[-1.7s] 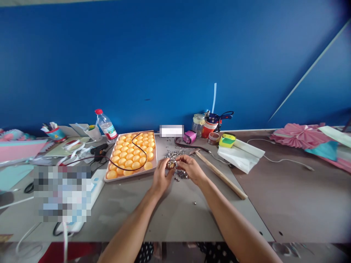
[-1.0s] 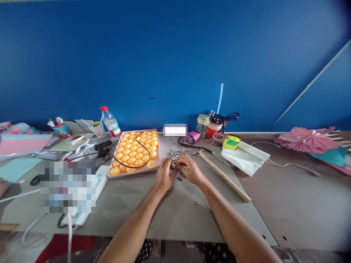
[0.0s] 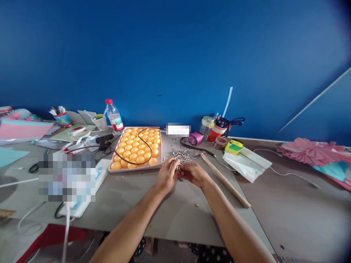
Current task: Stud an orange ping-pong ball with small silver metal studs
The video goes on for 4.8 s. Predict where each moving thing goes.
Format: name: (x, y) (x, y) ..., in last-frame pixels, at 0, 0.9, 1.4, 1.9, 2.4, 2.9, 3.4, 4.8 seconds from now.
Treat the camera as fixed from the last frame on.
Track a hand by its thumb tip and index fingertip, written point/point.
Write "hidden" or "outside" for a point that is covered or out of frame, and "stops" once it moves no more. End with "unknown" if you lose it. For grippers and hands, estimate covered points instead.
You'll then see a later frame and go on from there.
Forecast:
right hand: (180, 166)/(182, 169) (187, 165)/(186, 168) (188, 168)/(186, 169) (187, 159)/(189, 160) (180, 167)/(181, 165) (178, 168)/(182, 169) (181, 165)/(183, 167) (186, 159)/(187, 162)

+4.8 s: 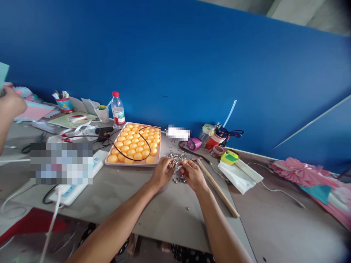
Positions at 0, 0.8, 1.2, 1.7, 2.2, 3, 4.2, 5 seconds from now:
orange ping-pong ball with silver studs: (172, 164) (173, 167) (174, 166) (174, 168) (174, 169) (172, 166) (191, 159) (191, 159)
left hand: (173, 168)/(175, 160) (172, 169)/(176, 161) (172, 170)/(176, 161) (171, 171)/(176, 162) (172, 172)/(177, 162) (173, 170)/(174, 160) (177, 160)/(182, 154) (178, 142)/(174, 133)
right hand: (184, 161)/(184, 165) (176, 169)/(176, 170) (176, 170)/(176, 171) (175, 171)/(177, 173) (176, 172)/(177, 174) (181, 163)/(181, 162) (191, 159)/(190, 156) (190, 158)/(189, 156)

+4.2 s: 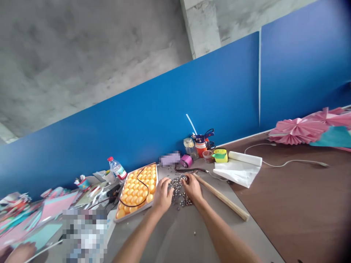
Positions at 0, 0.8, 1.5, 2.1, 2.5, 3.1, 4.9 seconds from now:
left hand: (170, 188)/(171, 180) (173, 168)/(168, 162) (170, 173)/(171, 169) (175, 200)/(180, 200) (173, 197)/(176, 194) (173, 197)/(176, 194) (174, 198)/(178, 197)

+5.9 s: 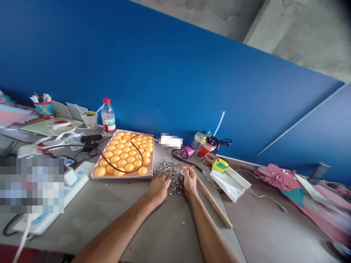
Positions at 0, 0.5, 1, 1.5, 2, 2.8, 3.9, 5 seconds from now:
orange ping-pong ball with silver studs: (185, 173) (184, 173) (185, 169) (176, 171) (173, 172) (173, 173) stops
left hand: (167, 183)/(170, 185) (167, 183)/(169, 186) (168, 176)/(171, 178) (166, 172)/(166, 174) (165, 173)/(166, 171) (166, 175)/(168, 173) (166, 171)/(167, 171) (167, 172)/(168, 172)
right hand: (184, 167)/(182, 169) (184, 166)/(181, 169) (185, 168)/(184, 160) (175, 172)/(174, 164) (173, 174)/(172, 166) (172, 174)/(172, 167) (170, 177)/(169, 168) (168, 179)/(167, 169)

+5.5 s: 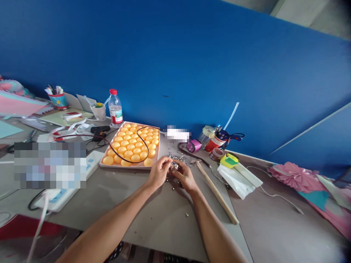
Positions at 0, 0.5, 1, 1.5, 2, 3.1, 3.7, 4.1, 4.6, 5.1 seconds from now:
orange ping-pong ball with silver studs: (175, 167) (175, 167) (178, 164) (184, 162) (179, 165) (176, 170) (175, 168) (175, 167) stops
left hand: (170, 163)/(172, 163) (170, 164)/(173, 165) (170, 165)/(173, 163) (173, 170)/(176, 165) (178, 175)/(179, 160) (181, 175)/(180, 163) (179, 172)/(179, 160) (178, 170)/(178, 160) (173, 166)/(175, 162) (173, 166)/(175, 163)
right hand: (172, 172)/(172, 161) (173, 171)/(172, 162) (177, 167)/(178, 158) (185, 162)/(183, 158) (186, 161)/(178, 162) (181, 163)/(174, 159) (181, 162)/(174, 160) (181, 162)/(173, 160) (175, 164)/(171, 160) (174, 165)/(170, 162)

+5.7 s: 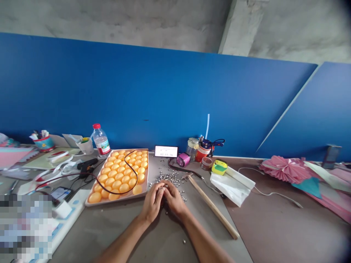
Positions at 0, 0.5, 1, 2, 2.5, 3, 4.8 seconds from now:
orange ping-pong ball with silver studs: (164, 187) (164, 189) (163, 188) hidden hidden hidden (164, 199)
left hand: (162, 190)/(165, 186) (162, 190)/(166, 186) (162, 190)/(166, 187) (165, 203)/(171, 198) unknown

